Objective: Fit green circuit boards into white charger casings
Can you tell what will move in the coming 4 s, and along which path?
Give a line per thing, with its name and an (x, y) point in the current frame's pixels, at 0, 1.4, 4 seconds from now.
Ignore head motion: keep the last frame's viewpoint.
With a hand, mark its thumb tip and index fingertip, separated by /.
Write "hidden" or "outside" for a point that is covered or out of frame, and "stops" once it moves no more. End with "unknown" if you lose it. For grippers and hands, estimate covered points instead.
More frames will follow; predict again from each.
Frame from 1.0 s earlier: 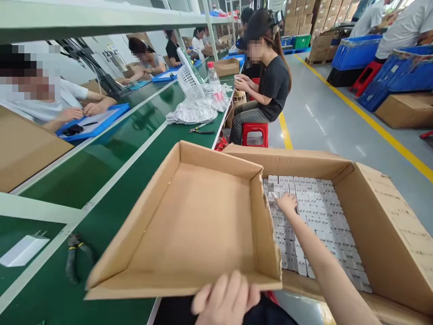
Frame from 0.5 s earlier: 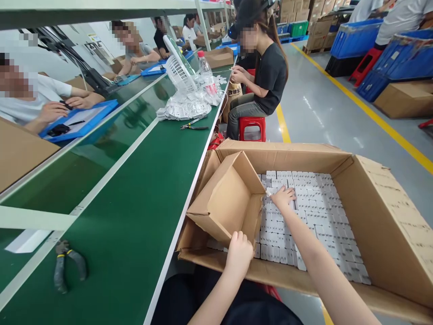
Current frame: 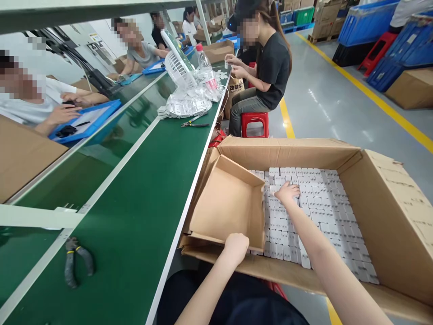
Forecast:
shallow cardboard tray: (229, 206) (235, 218) (238, 222)
left hand: (249, 246)/(245, 246) (241, 254)/(246, 254) (246, 257)/(247, 259)

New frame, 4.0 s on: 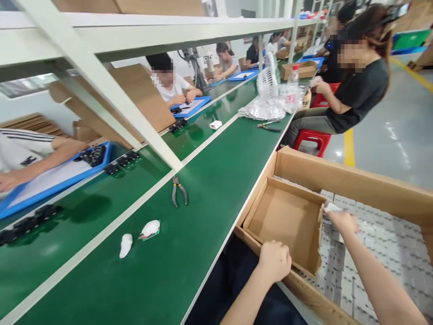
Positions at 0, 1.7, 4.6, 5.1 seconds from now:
bunch of white charger casings: (333, 209) (288, 255) stops
left hand: (288, 255)/(285, 258) (268, 245)/(264, 242) (268, 243)/(261, 239) (268, 241)/(261, 239)
right hand: (327, 209)/(338, 213) (290, 256)/(283, 251) (347, 226)/(354, 227) (312, 225)/(309, 219)

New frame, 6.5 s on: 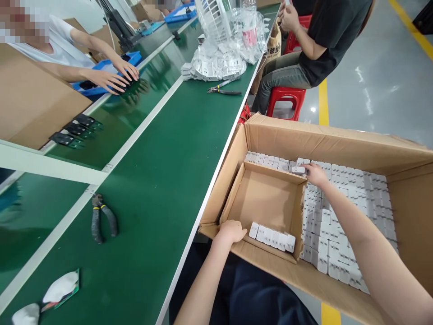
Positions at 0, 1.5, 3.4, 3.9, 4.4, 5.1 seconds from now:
white charger casing: (298, 170) (246, 225) hidden (246, 225) stops
bunch of white charger casings: hidden (304, 164) hidden (228, 239) (233, 226) (235, 221)
left hand: (248, 231)/(240, 230) (247, 228)/(241, 230) (229, 201)/(227, 203) unknown
right hand: (307, 175)/(300, 168) (301, 162)/(323, 163) unknown

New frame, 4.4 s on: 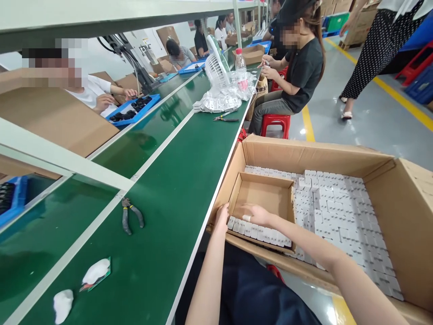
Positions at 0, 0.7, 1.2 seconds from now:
right hand: (250, 216)/(245, 208) (301, 182)/(315, 179) (301, 183)/(318, 181)

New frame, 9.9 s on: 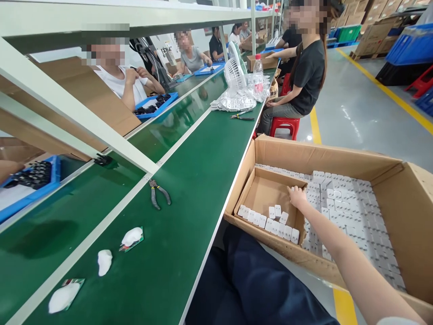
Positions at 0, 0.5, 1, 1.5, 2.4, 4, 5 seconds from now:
white charger casing: (278, 210) (278, 210) (278, 210) (276, 209) (283, 218) (284, 216) hidden
white charger casing: hidden hidden (291, 212) (294, 221) (298, 221) (298, 221) hidden
bunch of white charger casings: hidden hidden hidden hidden hidden (325, 218) (269, 198)
right hand: (289, 198)/(290, 192) (289, 200)/(290, 195) (296, 218)/(287, 208) (296, 225)/(293, 222) (338, 212)/(338, 206) (318, 221)/(338, 215) (267, 200)/(271, 198)

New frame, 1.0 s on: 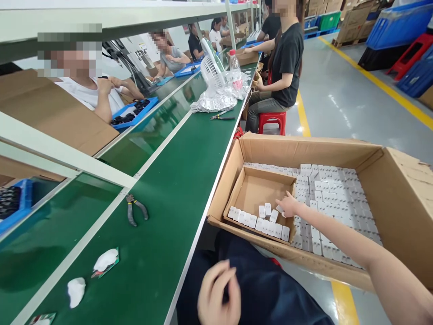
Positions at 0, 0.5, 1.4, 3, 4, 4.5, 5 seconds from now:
white charger casing: (268, 209) (266, 207) (274, 216) (274, 214) hidden hidden hidden
white charger casing: (280, 209) (283, 217) (287, 218) (287, 218) hidden hidden hidden
bunch of white charger casings: hidden hidden hidden (314, 211) (257, 198) hidden hidden
right hand: (285, 215)/(277, 205) (286, 222)/(283, 219) (325, 204)/(325, 197) (308, 214)/(326, 207) (254, 201)/(259, 198) (242, 219)/(237, 209) (372, 241)/(364, 218)

